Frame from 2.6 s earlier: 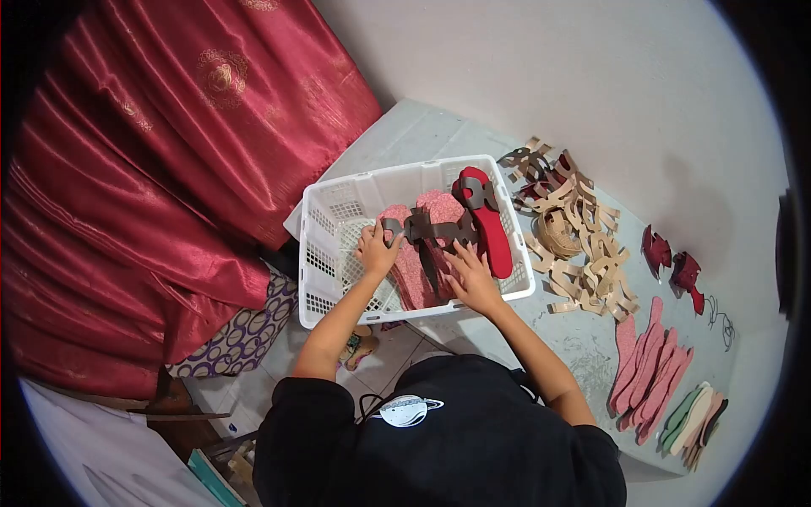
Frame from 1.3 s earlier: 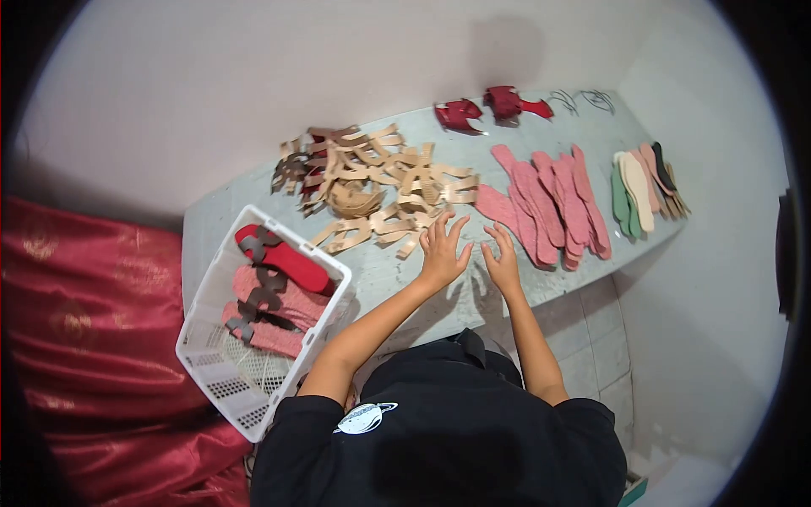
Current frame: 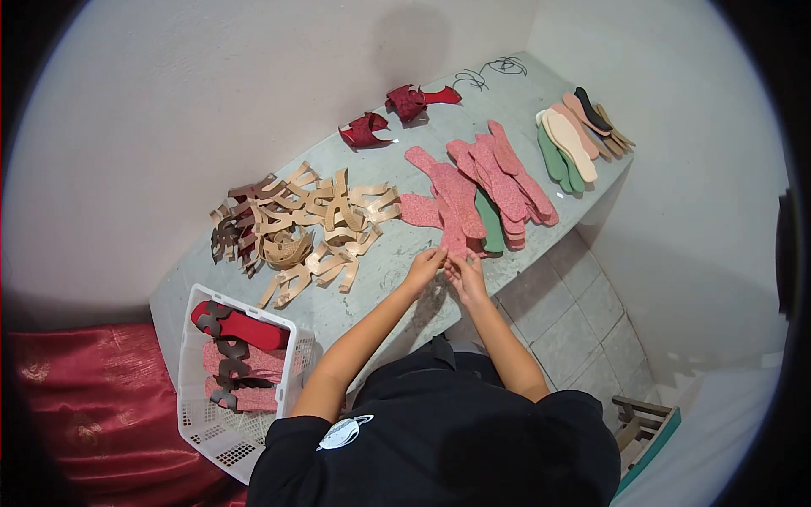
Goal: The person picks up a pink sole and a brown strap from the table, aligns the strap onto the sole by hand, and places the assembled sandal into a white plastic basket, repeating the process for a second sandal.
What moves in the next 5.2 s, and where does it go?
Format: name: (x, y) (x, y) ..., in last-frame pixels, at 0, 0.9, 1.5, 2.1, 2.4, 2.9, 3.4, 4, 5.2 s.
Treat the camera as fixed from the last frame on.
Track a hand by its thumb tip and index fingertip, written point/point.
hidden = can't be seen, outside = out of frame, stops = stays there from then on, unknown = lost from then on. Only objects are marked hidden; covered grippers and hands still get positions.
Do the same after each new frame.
pink speckled sole with tan underside: (454, 213) (414, 249) (342, 247) (313, 241) (317, 243) (322, 241) (325, 240) (335, 244) (331, 256)
dark brown H-shaped strap: hidden hidden (252, 207) (252, 207) (252, 207) (243, 212) (208, 186) (221, 194) (300, 233)
left hand: (445, 248)/(449, 255) (405, 292)/(411, 293) (326, 275)/(327, 266) (250, 262)/(246, 252) (251, 254)/(247, 245) (218, 224)/(220, 220) (174, 196)/(170, 190) (176, 203)/(170, 194) (298, 260)/(250, 228)
right hand: (452, 254)/(464, 249) (424, 280)/(423, 271) (358, 281)/(356, 268) (324, 267)/(325, 256) (329, 267)/(329, 257) (335, 266)/(334, 256) (339, 267)/(337, 256) (353, 274)/(348, 262) (352, 283)/(346, 272)

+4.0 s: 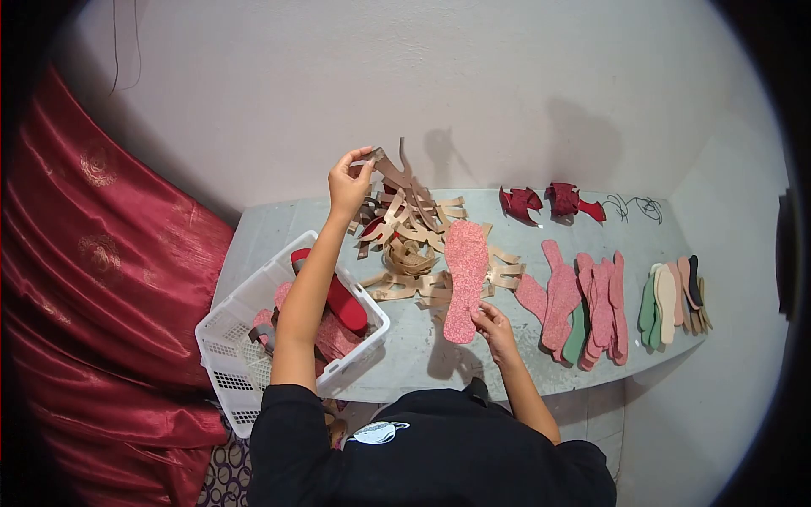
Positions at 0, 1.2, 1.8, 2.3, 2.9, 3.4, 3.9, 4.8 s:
pink speckled sole with tan underside: (465, 281) (456, 289) (444, 296) (437, 302) (434, 304) (429, 308) (427, 309) (436, 303)
dark brown H-shaped strap: (405, 181) (449, 256) (438, 263) (428, 270) (433, 281) (421, 275) (415, 278) (431, 272)
left hand: (372, 161)/(370, 150) (441, 276)/(418, 225) (408, 298)/(408, 296) (405, 286)/(407, 291) (409, 296)/(414, 306) (396, 293)/(397, 297) (388, 297)/(390, 302) (441, 292)/(416, 269)
right hand: (473, 314)/(472, 303) (468, 321)/(465, 309) (459, 336)/(456, 320) (452, 338)/(450, 323) (450, 343)/(446, 328) (447, 343)/(442, 329) (447, 343)/(442, 329) (457, 339)/(453, 323)

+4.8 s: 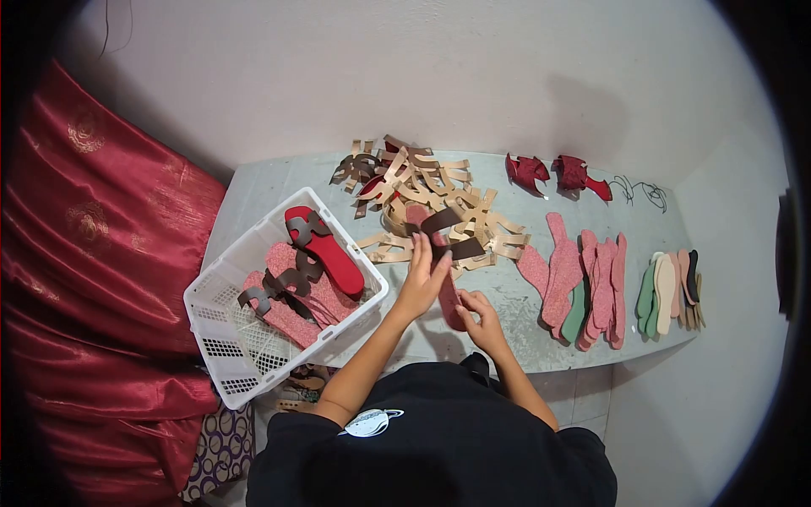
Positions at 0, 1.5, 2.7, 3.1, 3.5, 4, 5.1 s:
pink speckled sole with tan underside: (440, 270) (454, 322) stops
dark brown H-shaped strap: (436, 236) (440, 319) stops
left hand: (447, 258)/(420, 232) (408, 320)/(415, 318) (396, 340)/(418, 321) (409, 347)/(418, 323) (412, 343)/(418, 323) (416, 338)/(419, 323) (426, 326)/(418, 311)
right hand: (459, 309)/(456, 292) (480, 344)/(473, 331) (478, 347)/(469, 329) (448, 337)/(438, 317) stops

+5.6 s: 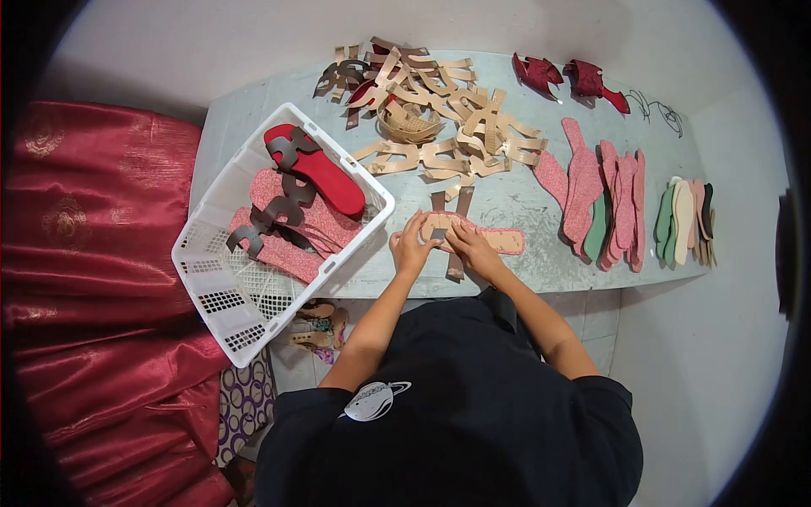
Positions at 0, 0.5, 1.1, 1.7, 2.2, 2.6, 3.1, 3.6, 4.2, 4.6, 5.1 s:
left hand: (439, 244)/(427, 218) (438, 246)/(435, 235) stops
right hand: (459, 251)/(447, 233) (458, 251)/(447, 234) (460, 247)/(451, 233) (454, 207)/(443, 190) (437, 212)/(438, 204) (439, 221)/(444, 217) (440, 226)/(443, 221) (446, 234)/(438, 222) (447, 245)/(440, 226) (451, 242)/(441, 226) (448, 244)/(447, 218)

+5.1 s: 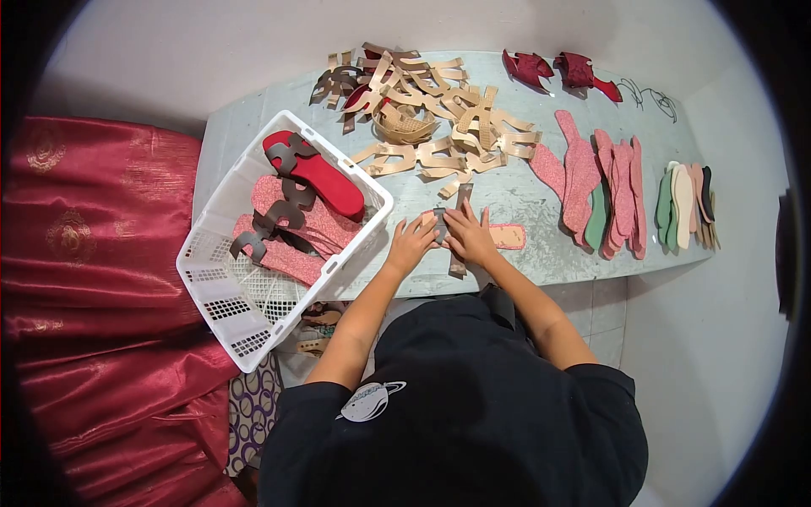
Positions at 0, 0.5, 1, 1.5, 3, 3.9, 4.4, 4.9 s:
right hand: (449, 241)/(446, 215) (444, 245)/(444, 209) (443, 244)/(444, 210) (445, 243)/(447, 210) (461, 204)/(463, 200) (459, 226)/(458, 220) (461, 237)/(453, 222) (461, 241)/(453, 222)

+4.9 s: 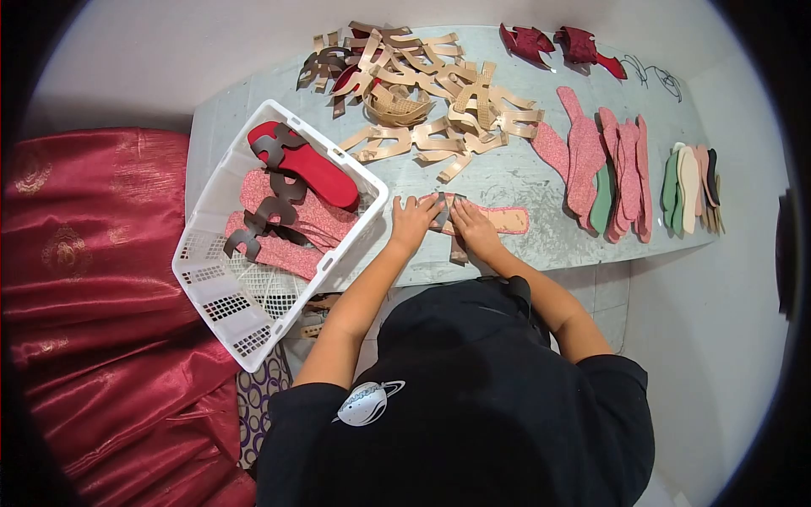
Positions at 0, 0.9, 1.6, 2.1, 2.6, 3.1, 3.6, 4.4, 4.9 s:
left hand: (435, 224)/(441, 204) (436, 226)/(441, 205) (434, 226)/(450, 206) (431, 224)/(454, 214) (431, 224)/(452, 215) (432, 225)/(451, 215) (431, 224)/(449, 215) stops
right hand: (462, 227)/(453, 208) (456, 225)/(453, 208) (460, 228)/(454, 208) (463, 222)/(463, 202) (480, 252)/(468, 236) (467, 249)/(461, 242) (464, 223)/(470, 220) stops

